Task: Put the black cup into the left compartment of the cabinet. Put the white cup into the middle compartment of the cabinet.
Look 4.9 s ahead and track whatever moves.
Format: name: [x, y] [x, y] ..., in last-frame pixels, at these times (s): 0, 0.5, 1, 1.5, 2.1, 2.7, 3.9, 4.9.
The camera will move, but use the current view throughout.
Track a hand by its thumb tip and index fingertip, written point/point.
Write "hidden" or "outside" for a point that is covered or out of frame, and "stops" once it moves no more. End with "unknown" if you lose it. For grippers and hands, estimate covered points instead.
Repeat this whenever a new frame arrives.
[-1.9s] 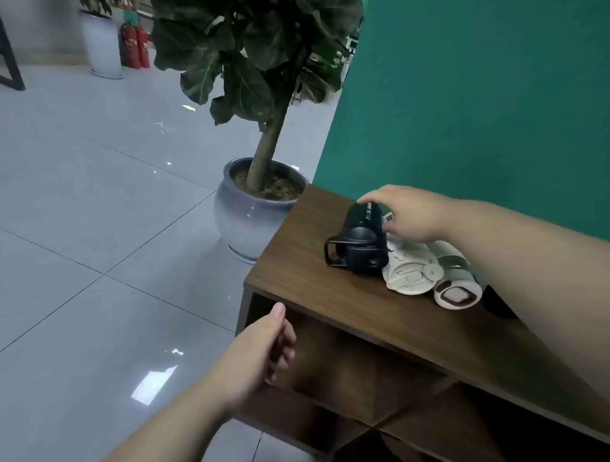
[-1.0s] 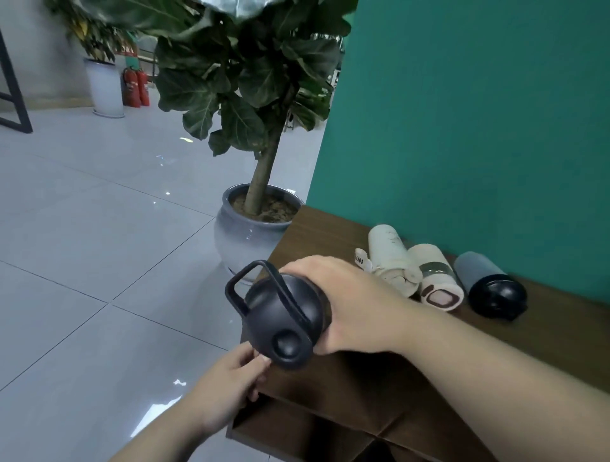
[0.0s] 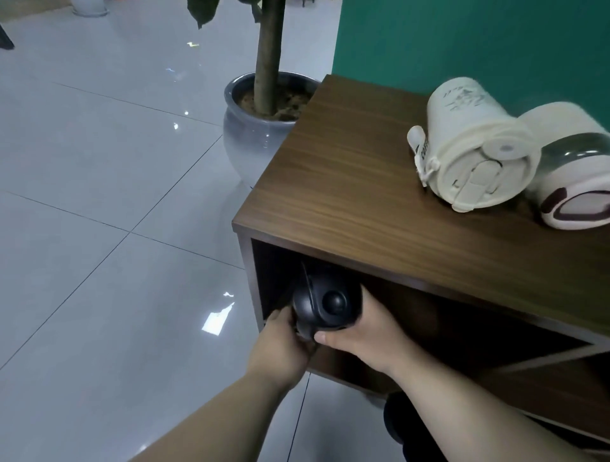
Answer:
white coffee tumbler with strap: [477, 145] [477, 145] [477, 145] [477, 145] [477, 145] [455, 109] [443, 416] [403, 321]
left hand: [326, 333]/[313, 317] [315, 329]/[303, 313] [302, 327]/[294, 304] [294, 332]/[292, 300] [322, 334]/[315, 325] [371, 338]/[365, 353] outside/[401, 400] [391, 353]/[375, 329]
right hand: [317, 343]/[326, 288] [309, 327]/[321, 280] [301, 327]/[323, 292] [299, 336]/[329, 301] [409, 380]/[396, 352] [399, 114]/[525, 97] outside/[458, 335] [407, 353]/[411, 313]

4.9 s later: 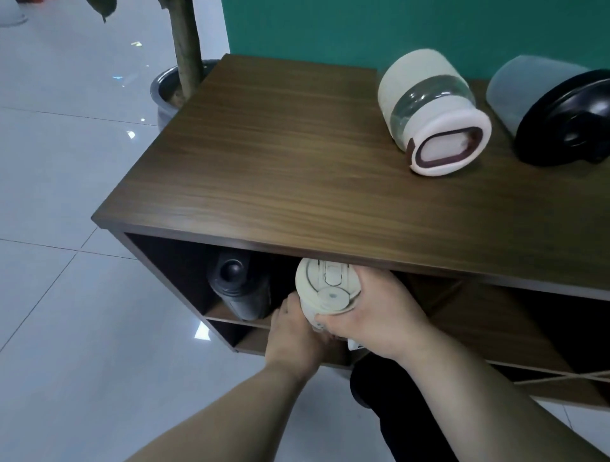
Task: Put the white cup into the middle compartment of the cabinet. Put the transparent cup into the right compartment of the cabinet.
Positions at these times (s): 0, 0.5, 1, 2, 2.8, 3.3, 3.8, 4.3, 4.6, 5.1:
transparent cup with pink lid and cream sleeve: [432, 111] [432, 111] [432, 111] [430, 110] [488, 348] [461, 337] [457, 316] [461, 314] [465, 314] [476, 318]
left hand: [328, 324]/[315, 304] [320, 325]/[308, 300] [319, 321]/[312, 296] [364, 347]/[360, 336] [395, 434]/[432, 390] [472, 383]/[460, 347] [466, 353]/[434, 314] [457, 350]/[424, 312] [453, 339]/[430, 313] [474, 365]/[433, 312]
right hand: [318, 320]/[323, 281] [313, 315]/[327, 276] [314, 314]/[328, 271] [390, 151]/[499, 116] outside [488, 356]/[487, 282] [480, 333]/[478, 288] [478, 331]/[491, 291] [471, 328]/[491, 287] [475, 345]/[510, 288]

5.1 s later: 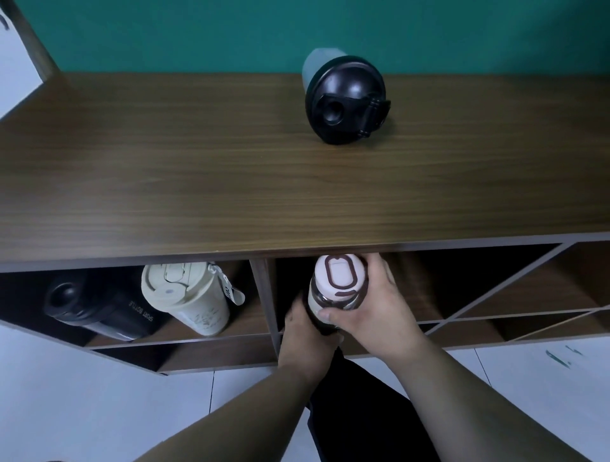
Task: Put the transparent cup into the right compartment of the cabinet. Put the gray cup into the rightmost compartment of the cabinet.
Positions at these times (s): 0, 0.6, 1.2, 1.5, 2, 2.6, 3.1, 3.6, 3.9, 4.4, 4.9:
gray shaker with black lid: [343, 94] [343, 94] [337, 86] [339, 118] [451, 362] [411, 292] [404, 287] [405, 286] [407, 285] stops
left hand: [344, 334]/[313, 293] [292, 351]/[288, 325] [251, 305]/[249, 302] [254, 315]/[257, 319] [409, 429]/[380, 321] [422, 328]/[400, 287] [406, 319]/[372, 278] [399, 317]/[376, 281] [420, 313]/[387, 272] [410, 315]/[399, 280] [419, 319]/[398, 281]
right hand: [320, 316]/[345, 257] [376, 263]/[378, 230] [294, 82]/[379, 93] [313, 118]/[385, 97] [504, 447]/[470, 287] [408, 318]/[436, 251] [403, 310]/[431, 249] [398, 306]/[441, 250] [402, 307]/[448, 245] [400, 293]/[441, 250] [400, 306]/[447, 250]

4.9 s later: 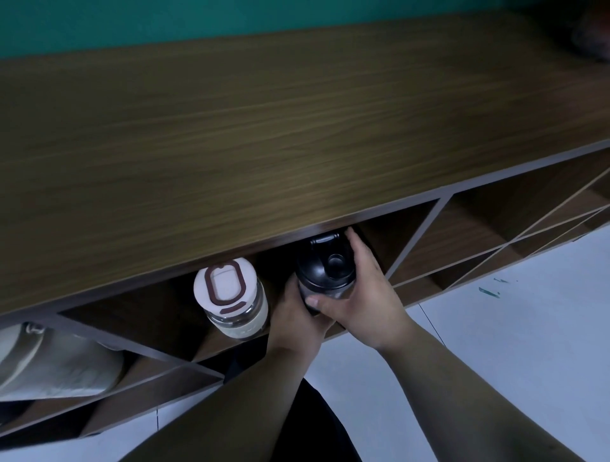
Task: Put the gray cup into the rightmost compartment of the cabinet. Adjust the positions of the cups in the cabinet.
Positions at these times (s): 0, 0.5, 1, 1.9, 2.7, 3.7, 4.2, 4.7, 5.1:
black bottle with loop handle: [10, 412] [10, 412] [10, 412] [10, 412] [10, 412] [10, 412] [10, 412] outside [2, 364]
white coffee tumbler with strap: [55, 363] [55, 363] [55, 363] [55, 363] [31, 350] [4, 359] outside stops
transparent cup with pink lid and cream sleeve: [232, 297] [232, 297] [231, 290] [217, 302] [229, 304] stops
gray shaker with black lid: [326, 268] [341, 270] stops
left hand: [340, 303]/[315, 268] [263, 346]/[242, 337] [245, 321]/[224, 299] [226, 415]/[215, 371] [40, 404]/[8, 349] [18, 402]/[18, 360] outside outside outside
right hand: [308, 300]/[350, 224] [226, 334]/[260, 247] [195, 309]/[220, 268] [172, 357]/[196, 272] outside/[9, 322] outside outside outside outside

